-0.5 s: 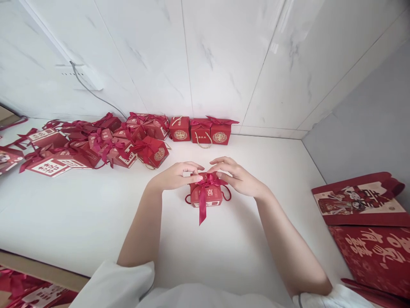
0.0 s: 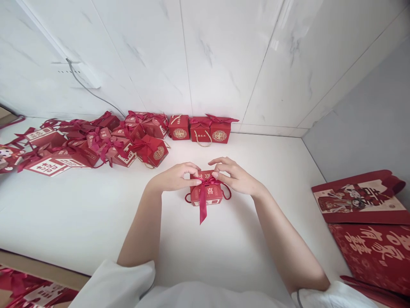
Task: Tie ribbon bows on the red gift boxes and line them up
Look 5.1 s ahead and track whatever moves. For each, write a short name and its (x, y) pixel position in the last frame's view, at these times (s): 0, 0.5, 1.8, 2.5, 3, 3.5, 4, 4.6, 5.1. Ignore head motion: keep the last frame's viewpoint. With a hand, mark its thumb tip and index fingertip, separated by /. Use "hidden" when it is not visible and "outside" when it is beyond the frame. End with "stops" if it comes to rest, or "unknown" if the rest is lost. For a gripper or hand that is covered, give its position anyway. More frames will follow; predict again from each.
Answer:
left hand: (202, 182)/(199, 185) (205, 179)/(199, 183) (208, 177)/(207, 172) (203, 174)/(200, 181) (200, 175)/(195, 182) (201, 177)/(195, 184) (203, 178)/(202, 181) (209, 179)/(211, 176) (205, 179)/(209, 177)
right hand: (215, 174)/(215, 180) (217, 174)/(215, 180) (216, 177)/(215, 178) (217, 172)/(217, 179) (218, 174)/(214, 181) (221, 176)/(224, 185) (209, 179)/(205, 177) (215, 177)/(214, 180) (216, 185)/(214, 193)

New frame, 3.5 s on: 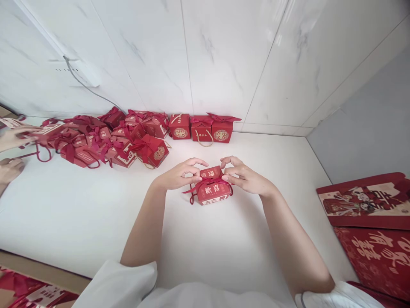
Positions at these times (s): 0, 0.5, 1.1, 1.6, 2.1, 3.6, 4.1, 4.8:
left hand: (203, 179)/(197, 186) (205, 180)/(204, 183) (211, 180)/(214, 178) (207, 180)/(211, 178) (209, 181)/(210, 179) (208, 170)/(207, 173) (214, 182)/(214, 181) (212, 177)/(213, 179)
right hand: (224, 178)/(227, 187) (211, 181)/(207, 179) (217, 179)/(216, 182) (218, 187)/(217, 196) (199, 199)/(199, 204) (233, 158)/(230, 164) (229, 186)/(234, 192) (215, 191)/(217, 190)

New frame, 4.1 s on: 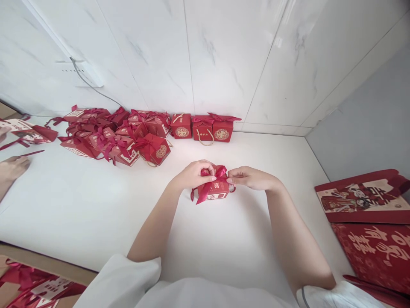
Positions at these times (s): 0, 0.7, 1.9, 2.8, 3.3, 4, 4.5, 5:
red gift box with ribbon bow and red cord handles: (213, 184) (210, 183) (210, 180) (209, 183) (209, 182) (212, 143) (212, 142) (219, 151)
left hand: (214, 179)/(214, 178) (212, 173)/(213, 176) (211, 179)/(210, 178) (204, 167)/(192, 176) (194, 187)/(198, 167) (207, 165)/(198, 135) (211, 167)/(195, 136) (205, 170)/(217, 145)
right hand: (229, 181)/(234, 188) (215, 186)/(217, 185) (196, 194)/(196, 203) (218, 166)/(220, 171) (231, 166)/(228, 163) (221, 157)/(225, 156) (215, 179)/(214, 183) (241, 168)/(243, 160)

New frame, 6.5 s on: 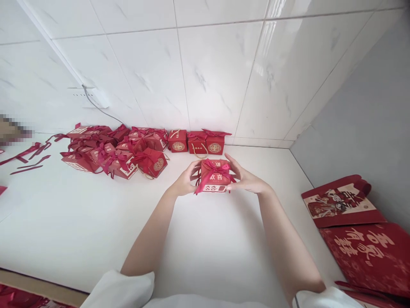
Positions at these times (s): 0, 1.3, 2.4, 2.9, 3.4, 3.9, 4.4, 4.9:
red gift box with ribbon bow and red cord handles: (215, 175) (207, 182) (205, 186) (204, 192) stops
left hand: (207, 191)/(207, 162) (206, 176)/(205, 175) (197, 182)/(197, 183) (202, 179)/(203, 177) (205, 187)/(207, 186) (203, 189)/(205, 188) (201, 172)/(198, 174) (202, 184)/(202, 183)
right hand: (229, 186)/(225, 155) (215, 177)/(213, 183) (215, 176)/(217, 183) (213, 179)/(215, 187) (214, 179)/(217, 188) (213, 182)/(216, 189) (223, 170)/(219, 172) (217, 185)/(217, 184)

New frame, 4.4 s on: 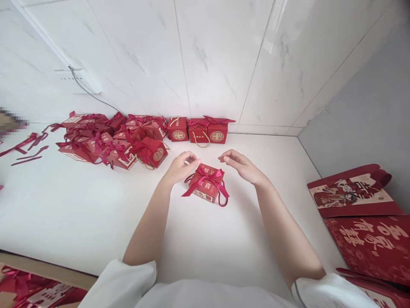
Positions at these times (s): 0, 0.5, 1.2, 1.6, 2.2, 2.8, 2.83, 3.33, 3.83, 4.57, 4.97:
left hand: (202, 162)/(199, 165) (203, 175)/(202, 173) (205, 176)/(199, 182) (203, 170)/(201, 177) (200, 170)/(192, 176) (202, 176)/(204, 171) (202, 177)/(205, 172) (205, 176)/(207, 174) (204, 176)/(207, 175) (209, 177)/(204, 176) (208, 175)/(205, 174)
right hand: (225, 160)/(221, 162) (219, 176)/(219, 175) (218, 172)/(212, 176) (217, 170)/(211, 176) (217, 173)/(216, 182) (212, 180)/(208, 165) (210, 182)/(206, 168) (209, 168)/(209, 171) (198, 190)/(202, 195) (188, 198)/(196, 206) (191, 211)/(188, 209)

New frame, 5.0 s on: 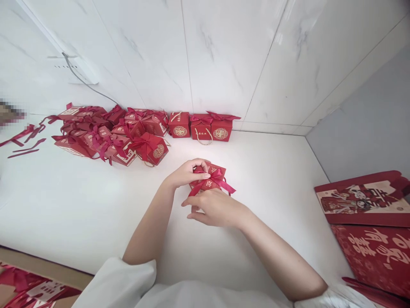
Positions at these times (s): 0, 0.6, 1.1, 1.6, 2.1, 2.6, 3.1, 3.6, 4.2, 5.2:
red gift box with ribbon bow and red cord handles: (208, 180) (207, 182) (207, 183) (206, 185) (207, 183) (210, 164) (213, 161) (216, 170) (218, 163) (216, 167)
left hand: (210, 176)/(207, 174) (201, 169)/(194, 173) (210, 175)/(208, 175) (209, 180)/(209, 180) (196, 173)/(198, 161) (206, 181)/(203, 157) (206, 163)/(201, 148) (199, 170)/(201, 170) (210, 175)/(203, 174) (204, 167)/(200, 176)
right hand: (192, 213)/(189, 211) (221, 167)/(219, 168) (216, 173)/(218, 177) (213, 170)/(215, 173) (228, 180)/(222, 163) (230, 161)/(227, 153) (229, 159)/(226, 157) (238, 165)/(235, 152) (244, 157)/(228, 147) unknown

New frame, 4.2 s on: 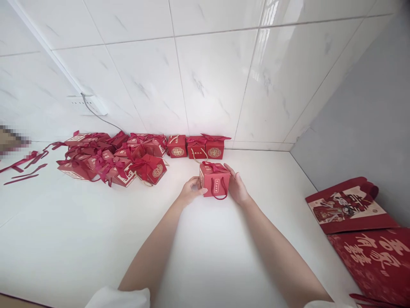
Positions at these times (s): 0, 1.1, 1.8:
left hand: (208, 191)/(201, 191) (202, 183)/(199, 193) (204, 188)/(209, 182)

